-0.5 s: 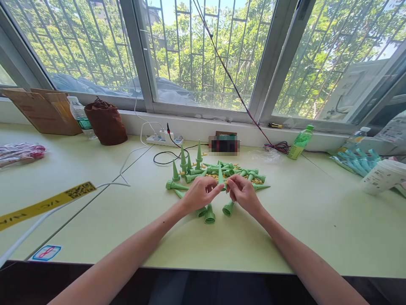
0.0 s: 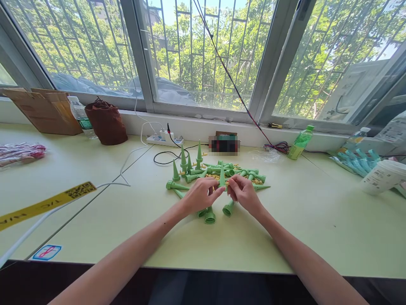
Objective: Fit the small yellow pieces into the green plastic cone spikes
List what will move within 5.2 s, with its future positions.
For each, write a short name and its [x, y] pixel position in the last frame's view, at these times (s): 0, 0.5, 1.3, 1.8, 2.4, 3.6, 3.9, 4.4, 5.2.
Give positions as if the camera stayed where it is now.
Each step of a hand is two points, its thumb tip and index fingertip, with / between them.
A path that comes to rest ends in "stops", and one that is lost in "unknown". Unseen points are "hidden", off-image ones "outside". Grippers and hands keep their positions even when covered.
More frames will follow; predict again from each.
green plastic cone spike: [223, 180] [224, 180] [226, 179] [226, 182] [227, 184] [231, 191] [229, 193] [228, 195] [225, 188]
left hand: [225, 189]/[215, 196] [225, 190]/[218, 195] [224, 191]/[223, 191] [223, 190]/[226, 185] [222, 190]/[227, 182] [220, 189]/[231, 183] [219, 189]/[231, 186] [217, 188]/[230, 188] [221, 180]/[221, 178]

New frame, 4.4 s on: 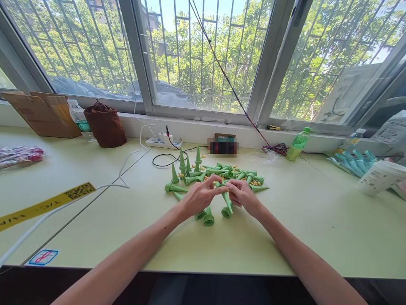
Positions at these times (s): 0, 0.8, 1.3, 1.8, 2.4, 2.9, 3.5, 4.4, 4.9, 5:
green plastic cone spike: [226, 197] [223, 190] [222, 190] [221, 191] [221, 188] [221, 187] [222, 187] [224, 188] [225, 191] [225, 192]
left hand: [216, 190]/[229, 190] [220, 182]/[220, 180] [223, 184]/[218, 189] [224, 187]/[219, 186] [224, 187]/[220, 184] [225, 189]/[220, 185] [224, 191]/[222, 186] [223, 193]/[225, 186] [220, 193]/[226, 190] [219, 193]/[225, 191]

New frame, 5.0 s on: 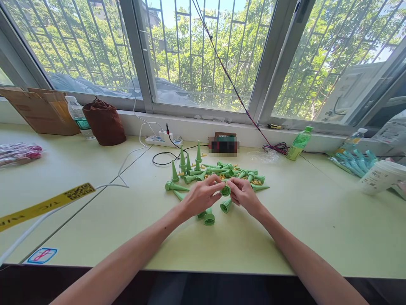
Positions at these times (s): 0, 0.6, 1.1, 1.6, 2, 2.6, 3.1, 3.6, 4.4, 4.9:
green plastic cone spike: [226, 191] [227, 181] [221, 184] [221, 182] [222, 182] [222, 180] [222, 180] [223, 181] [224, 184] [225, 185]
left hand: [220, 192]/[225, 190] [220, 183]/[224, 182] [225, 186]/[213, 199] [226, 188]/[211, 197] [227, 190]/[214, 198] [226, 192]/[214, 198] [226, 192]/[215, 198] [226, 193]/[216, 197] [225, 193]/[227, 186] [224, 193]/[228, 183]
right hand: [226, 181]/[230, 191] [232, 174]/[234, 183] [228, 181]/[229, 188] stops

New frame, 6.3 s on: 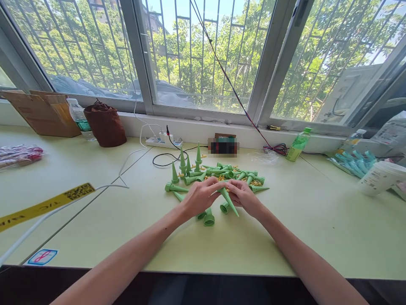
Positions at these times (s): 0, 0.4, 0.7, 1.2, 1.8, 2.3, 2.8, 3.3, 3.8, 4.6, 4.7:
green plastic cone spike: [226, 197] [225, 196] [224, 191] [224, 191] [224, 189] [224, 188] [227, 189] [227, 182] [222, 187] stops
left hand: [219, 190]/[228, 185] [218, 188]/[226, 184] [218, 185]/[221, 178] [223, 186]/[220, 189] [223, 189]/[218, 191] [222, 191]/[222, 189] [221, 193]/[225, 189] [223, 185]/[219, 194] [224, 184]/[216, 201] [227, 195]/[216, 202] [227, 196]/[217, 201]
right hand: [225, 184]/[230, 191] [225, 184]/[229, 192] [228, 179]/[231, 187] [229, 179]/[232, 187] [228, 180]/[231, 189] [227, 181]/[230, 191] [225, 183]/[230, 192] [232, 176]/[234, 184] [227, 181]/[228, 188] stops

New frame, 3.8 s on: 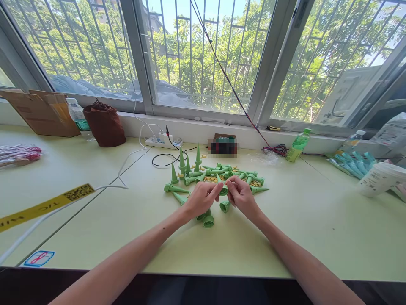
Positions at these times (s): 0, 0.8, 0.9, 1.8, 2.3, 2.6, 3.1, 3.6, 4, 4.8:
green plastic cone spike: [222, 187] [222, 184] [222, 184] [222, 184] [221, 182] [220, 181] stops
left hand: [224, 185]/[216, 202] [227, 195]/[216, 203] [227, 196]/[216, 202] [224, 193]/[215, 202] [224, 191]/[213, 202] [223, 190]/[213, 201] [219, 188]/[215, 197] [219, 190]/[214, 199] [218, 190]/[213, 199] [221, 186]/[218, 196]
right hand: [227, 181]/[228, 189] [227, 182]/[230, 191] [226, 182]/[230, 190] [225, 182]/[229, 189] [225, 184]/[229, 192] [225, 184]/[228, 191] [220, 191]/[227, 193] [217, 194]/[226, 197] [217, 193]/[225, 198] [221, 187]/[225, 191]

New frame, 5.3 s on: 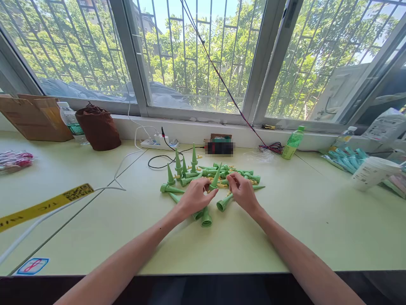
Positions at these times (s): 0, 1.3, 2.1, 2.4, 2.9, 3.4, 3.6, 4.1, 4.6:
green plastic cone spike: [215, 180] [213, 195] stops
small yellow plastic piece: hidden hidden hidden hidden [203, 186] [207, 179] [213, 179] [217, 184] [219, 184]
left hand: [218, 189]/[211, 191] [204, 183]/[206, 184] [204, 182]/[205, 188] [200, 180]/[203, 183] [199, 193]/[202, 193] [204, 181]/[209, 183] [211, 181]/[214, 183] [218, 185]/[218, 184] [218, 186]/[218, 182]
right hand: [228, 177]/[227, 183] [229, 180]/[229, 184] [231, 185]/[226, 184] [230, 183]/[226, 183] [231, 182]/[227, 183] [225, 183]/[223, 184] [220, 188]/[219, 186] [219, 188]/[217, 188] [221, 186]/[220, 187]

